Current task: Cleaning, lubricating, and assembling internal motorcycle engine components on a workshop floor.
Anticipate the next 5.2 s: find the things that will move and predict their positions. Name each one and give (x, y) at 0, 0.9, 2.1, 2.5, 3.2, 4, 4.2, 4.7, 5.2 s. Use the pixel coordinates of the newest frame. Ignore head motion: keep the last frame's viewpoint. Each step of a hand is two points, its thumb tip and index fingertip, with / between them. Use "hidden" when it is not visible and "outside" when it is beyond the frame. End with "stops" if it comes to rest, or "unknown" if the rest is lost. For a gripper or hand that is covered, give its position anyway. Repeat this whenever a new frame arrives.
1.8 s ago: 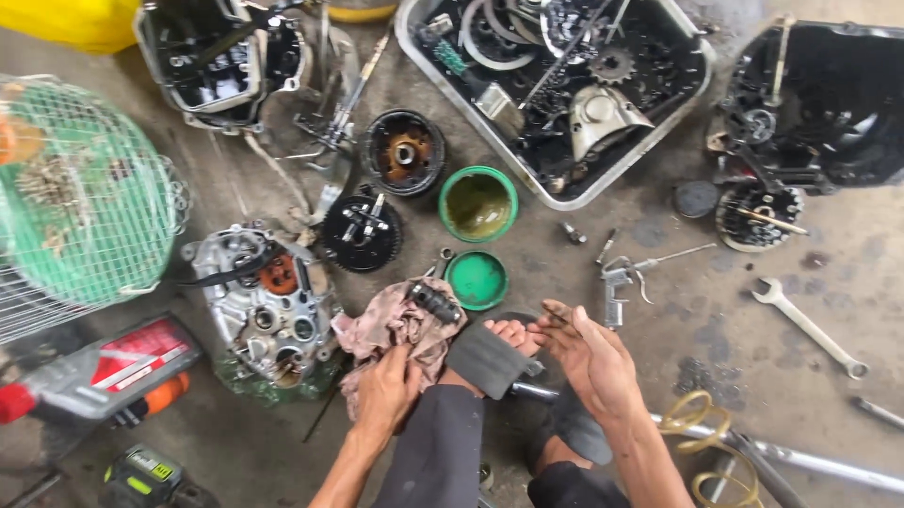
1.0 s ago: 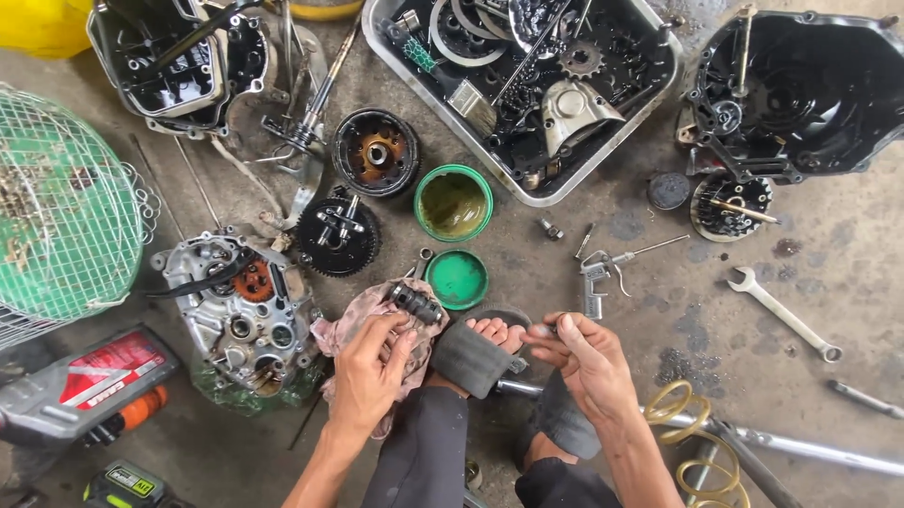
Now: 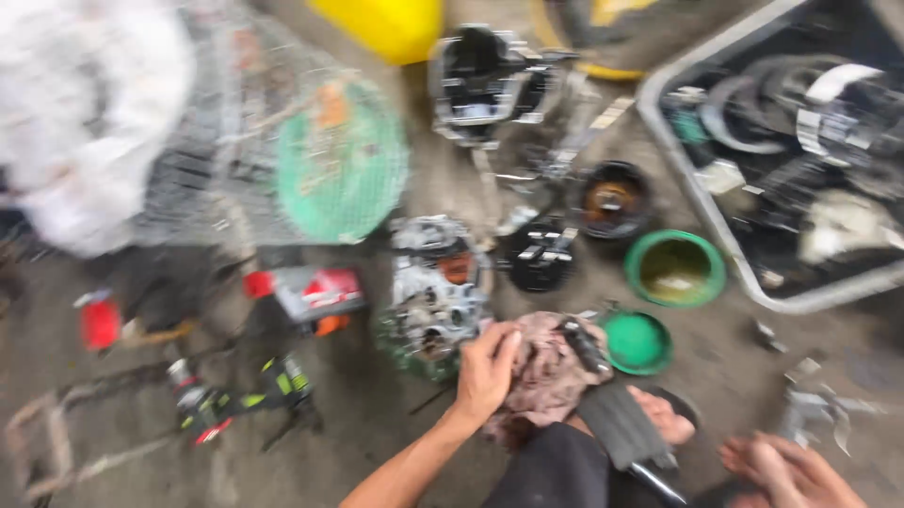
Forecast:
grey oil bottle with red cap: (308, 292) (375, 272) (745, 226) (738, 249) (625, 232) (324, 315) (318, 298) (422, 272) (422, 272)
left hand: (507, 340)/(515, 335) (404, 302)/(356, 270) (717, 263)/(778, 227) (764, 267)/(803, 226) (582, 282)/(567, 213) (332, 338)/(306, 338) (326, 315)/(296, 319) (553, 361)/(545, 338) (801, 445)/(837, 390)
right hand: (768, 453)/(762, 442) outside/(891, 360) (880, 295)/(871, 267) (894, 261)/(883, 236) outside unknown

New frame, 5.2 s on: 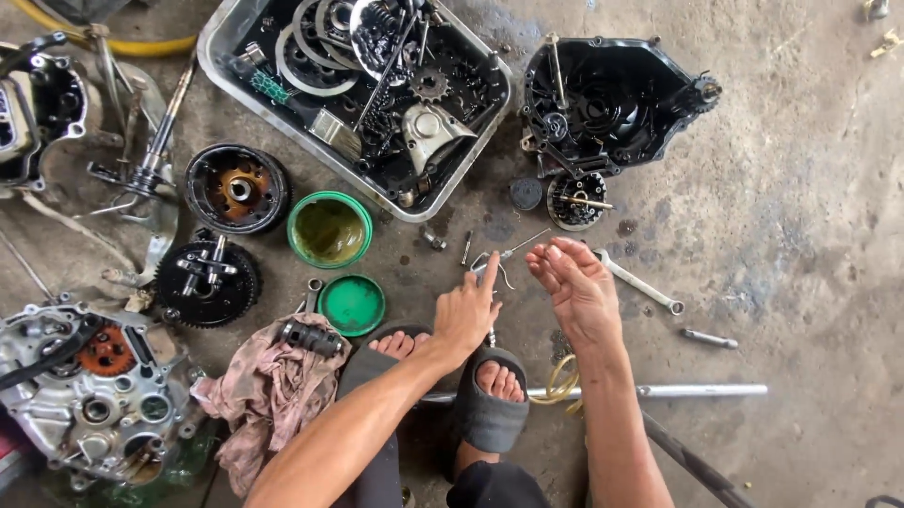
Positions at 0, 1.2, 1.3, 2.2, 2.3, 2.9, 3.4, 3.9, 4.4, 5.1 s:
silver air blow gun: (487, 275) (649, 288) (651, 282) (631, 273) (632, 278) (582, 269) (521, 298) stops
small metal pin: hidden hidden hidden hidden hidden hidden hidden hidden (306, 239) (346, 270)
left hand: (496, 304)/(491, 253) (667, 292)/(651, 248) (675, 294)/(660, 254) (655, 283)/(654, 253) (648, 275)/(648, 245) (600, 261)/(604, 242) (368, 329)/(365, 299) (298, 355)/(306, 327) stops
right hand: (559, 251)/(558, 238) (735, 239)/(736, 242) (721, 240)/(725, 239) (676, 246)/(684, 242) (677, 248)/(682, 242) (694, 252)/(693, 248) (551, 271)/(545, 260) (425, 311)/(419, 296) (313, 239)/(313, 240) (314, 234)/(317, 242)

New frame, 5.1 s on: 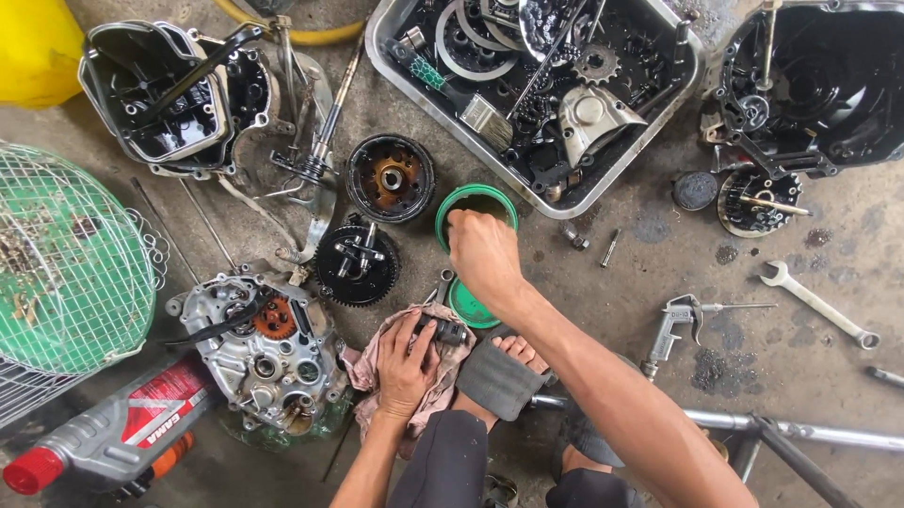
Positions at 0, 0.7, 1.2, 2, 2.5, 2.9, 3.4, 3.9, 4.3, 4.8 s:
dark grooved gear shift drum: (442, 330) (433, 323) (422, 341) (470, 402) (488, 399) (493, 404) (496, 404) (493, 404) (490, 413) (476, 410)
small metal pin: (493, 278) (541, 326) (495, 352) (496, 423) (499, 415) (513, 422) hidden hidden hidden hidden
left hand: (428, 342)/(436, 321) (428, 345)/(428, 317) (419, 367)/(420, 327) (450, 434)/(455, 387) (457, 438)/(458, 388) (459, 438)/(465, 392) (467, 438)/(475, 393) (466, 436)/(477, 390) (468, 441)/(477, 395) (463, 445)/(470, 395)
right hand: (457, 230)/(457, 238) (551, 339)/(547, 324) (508, 360)/(502, 352) (513, 436)/(507, 418) (523, 443)/(510, 415) (530, 436)/(522, 418) (525, 423)/(519, 425) (521, 436)/(516, 411) (529, 420)/(518, 403) (522, 495)/(518, 440)

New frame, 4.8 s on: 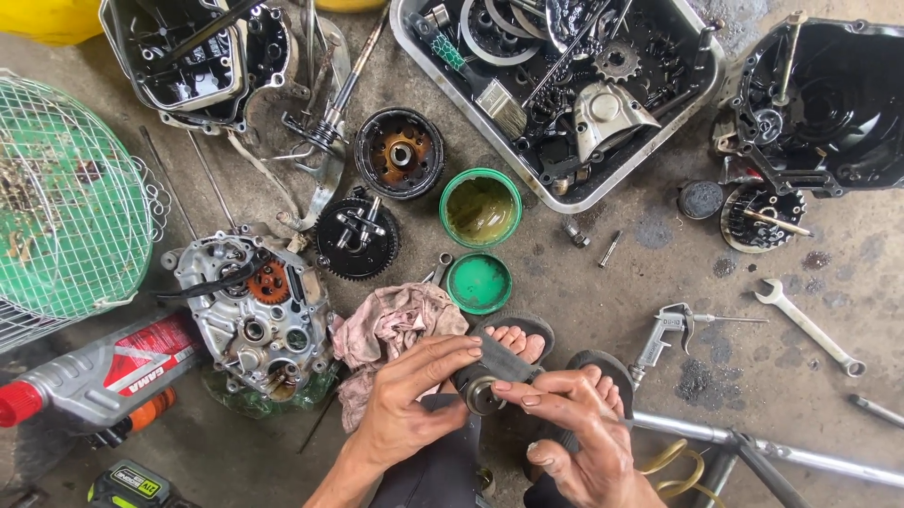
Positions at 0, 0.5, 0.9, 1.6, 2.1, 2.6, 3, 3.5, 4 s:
dark grooved gear shift drum: (477, 388) (471, 371) (477, 373) (356, 339) (377, 337) (367, 332) (381, 349) (835, 505) outside
stained pink rag: (390, 333) (390, 333) (390, 333) (406, 348) (406, 341) (407, 343) (414, 338) hidden hidden
left hand: (466, 407)/(478, 356) (461, 393)/(463, 343) (468, 400)/(467, 346) (381, 361)/(358, 323) (390, 351)/(372, 328) (382, 347)/(367, 323) (393, 376)/(378, 334) outside/(875, 491) outside
right hand: (523, 454)/(523, 403) (515, 470)/(521, 408) (529, 459)/(530, 399) (439, 366)/(423, 341) (430, 350)/(431, 352) (444, 346)/(437, 332) (543, 349)/(544, 321) outside outside

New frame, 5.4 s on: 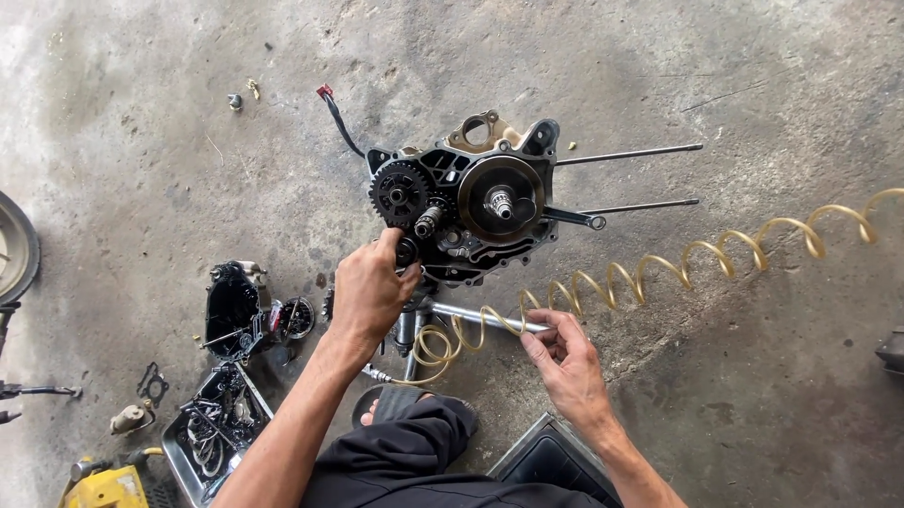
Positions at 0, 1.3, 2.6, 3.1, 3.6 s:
dark grooved gear shift drum: (404, 253) (410, 266) (423, 283) (433, 283) (428, 277)
left hand: (416, 267)/(398, 237) (430, 277)/(410, 252) (348, 294)/(321, 260) (310, 371)/(307, 352) (254, 392)/(255, 368)
right hand: (525, 343)/(527, 317) (514, 337)/(521, 319) (428, 310)/(428, 268) (453, 307)/(444, 270) (445, 295)/(442, 263)

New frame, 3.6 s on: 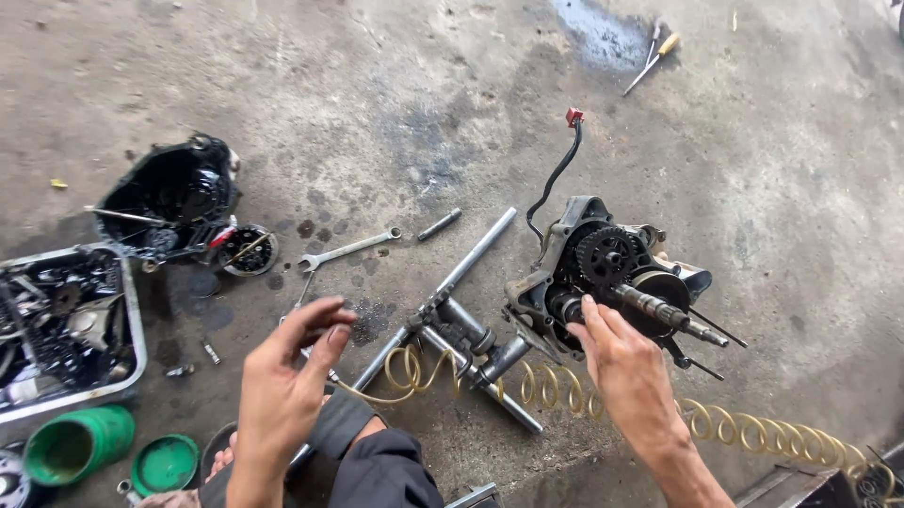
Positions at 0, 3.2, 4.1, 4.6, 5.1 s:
dark grooved gear shift drum: (571, 308) (552, 330) hidden hidden hidden
stained pink rag: (169, 500) (169, 500) outside outside outside
left hand: (348, 337)/(343, 301) outside outside unknown
right hand: (575, 332)/(585, 300) (491, 457)/(478, 435) (217, 377)/(211, 362) (248, 329)/(250, 332) (183, 289)/(181, 276)

